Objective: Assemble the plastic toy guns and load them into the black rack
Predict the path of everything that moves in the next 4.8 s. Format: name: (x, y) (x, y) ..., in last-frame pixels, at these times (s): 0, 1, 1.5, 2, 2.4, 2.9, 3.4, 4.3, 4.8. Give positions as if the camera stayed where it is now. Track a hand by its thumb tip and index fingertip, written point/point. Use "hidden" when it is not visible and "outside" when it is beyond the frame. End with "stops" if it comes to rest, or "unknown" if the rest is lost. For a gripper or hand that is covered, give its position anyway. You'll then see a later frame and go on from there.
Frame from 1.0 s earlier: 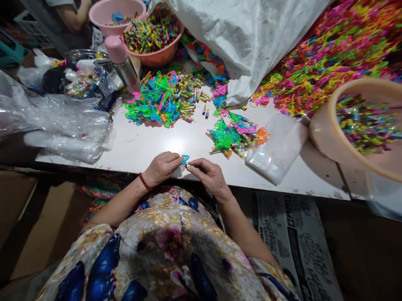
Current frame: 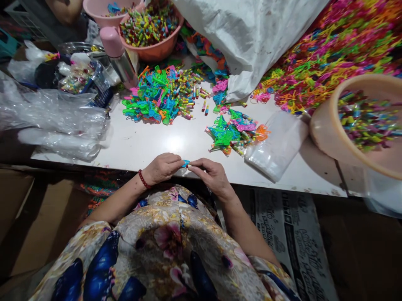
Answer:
blue and green plastic toy gun: hidden hidden (150, 132) (162, 146) (166, 145) (175, 152) (182, 156) (178, 162) hidden
yellow-green toy barrel: hidden hidden (191, 131) (184, 148) (185, 151) (190, 154) (187, 157) (184, 164) hidden
left hand: (181, 166)/(185, 165) (155, 122)/(160, 122) (147, 122)/(146, 128) (166, 142)/(163, 142) (172, 149)/(167, 142) (178, 154)/(178, 152) (178, 160)/(183, 159) (175, 166)/(181, 167) (149, 118)/(151, 109)
right hand: (189, 168)/(187, 166) (189, 119)/(185, 115) (188, 135)/(192, 138) (186, 151)/(185, 152) (185, 155)/(183, 151) (188, 156)/(186, 152) (188, 159)/(185, 158) (182, 163)/(184, 165) (221, 139)/(232, 130)

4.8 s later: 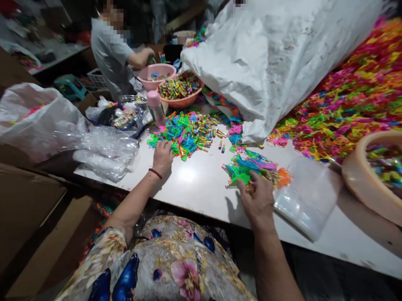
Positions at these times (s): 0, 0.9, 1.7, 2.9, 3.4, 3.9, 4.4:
green plastic toy gun: hidden (183, 173) (193, 190) (192, 194) (230, 172) hidden hidden
green plastic toy gun: hidden hidden hidden hidden hidden (161, 152) (174, 163)
left hand: (172, 152)/(174, 145) (188, 173)/(183, 170) (198, 185)/(195, 188) (199, 186)/(194, 190) (180, 156)/(176, 148) (165, 148)/(164, 149) (173, 165)/(168, 163)
right hand: (239, 180)/(249, 173) (200, 193)/(199, 192) (204, 194)/(202, 192) (203, 198)/(196, 195) (228, 171)/(227, 165) (224, 150)/(222, 146) (202, 179)/(204, 176)

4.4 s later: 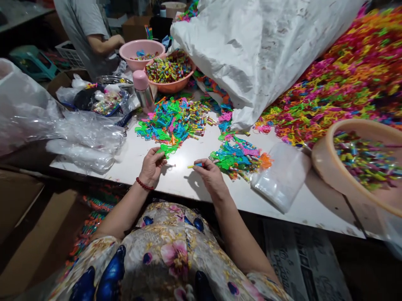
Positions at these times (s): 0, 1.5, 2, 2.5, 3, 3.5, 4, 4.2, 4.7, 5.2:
green plastic toy gun: (165, 151) (75, 81) (83, 73) (93, 63) (169, 169) (168, 168) (158, 155) (107, 96) (139, 120) (171, 171)
blue and yellow toy barrel: (196, 166) hidden (180, 170) stops
left hand: (164, 153)/(159, 151) (67, 60)/(49, 50) unknown

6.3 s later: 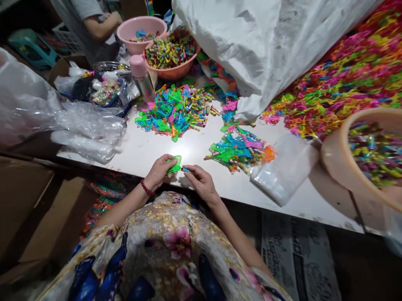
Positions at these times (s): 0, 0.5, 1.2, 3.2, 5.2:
left hand: (180, 159)/(174, 161) (181, 161)/(176, 165) (180, 165)/(176, 170) unknown

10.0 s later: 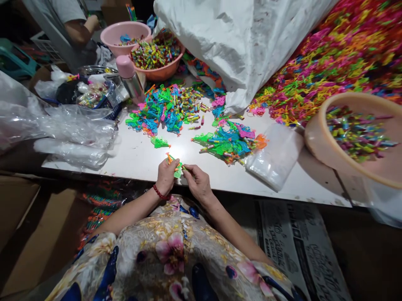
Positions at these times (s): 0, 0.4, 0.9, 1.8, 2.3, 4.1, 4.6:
green toy gun with orange tip: (178, 170) (201, 138) hidden hidden hidden hidden hidden
green plastic toy gun: (160, 143) (162, 143) (156, 148) (174, 165) (177, 165) (197, 136) hidden
pink toy barrel: hidden hidden (193, 131) (186, 163) (188, 164) hidden hidden
blue plastic toy gun: hidden hidden hidden hidden hidden (162, 136) (169, 159)
small foil-wrapped toy barrel: hidden hidden hidden hidden hidden (197, 127) (191, 160)
left hand: (182, 157)/(177, 165) (162, 147)/(166, 140) (160, 144)/(155, 146) (181, 157)/(176, 161) (182, 156)/(177, 161) (162, 138)/(154, 143) (174, 151)/(168, 152)
right hand: (185, 170)/(182, 166) (207, 132)/(205, 127) (191, 131)/(189, 130) (186, 165)/(182, 162) (187, 166)/(185, 162) (197, 128)/(197, 127) (191, 158)/(191, 149)

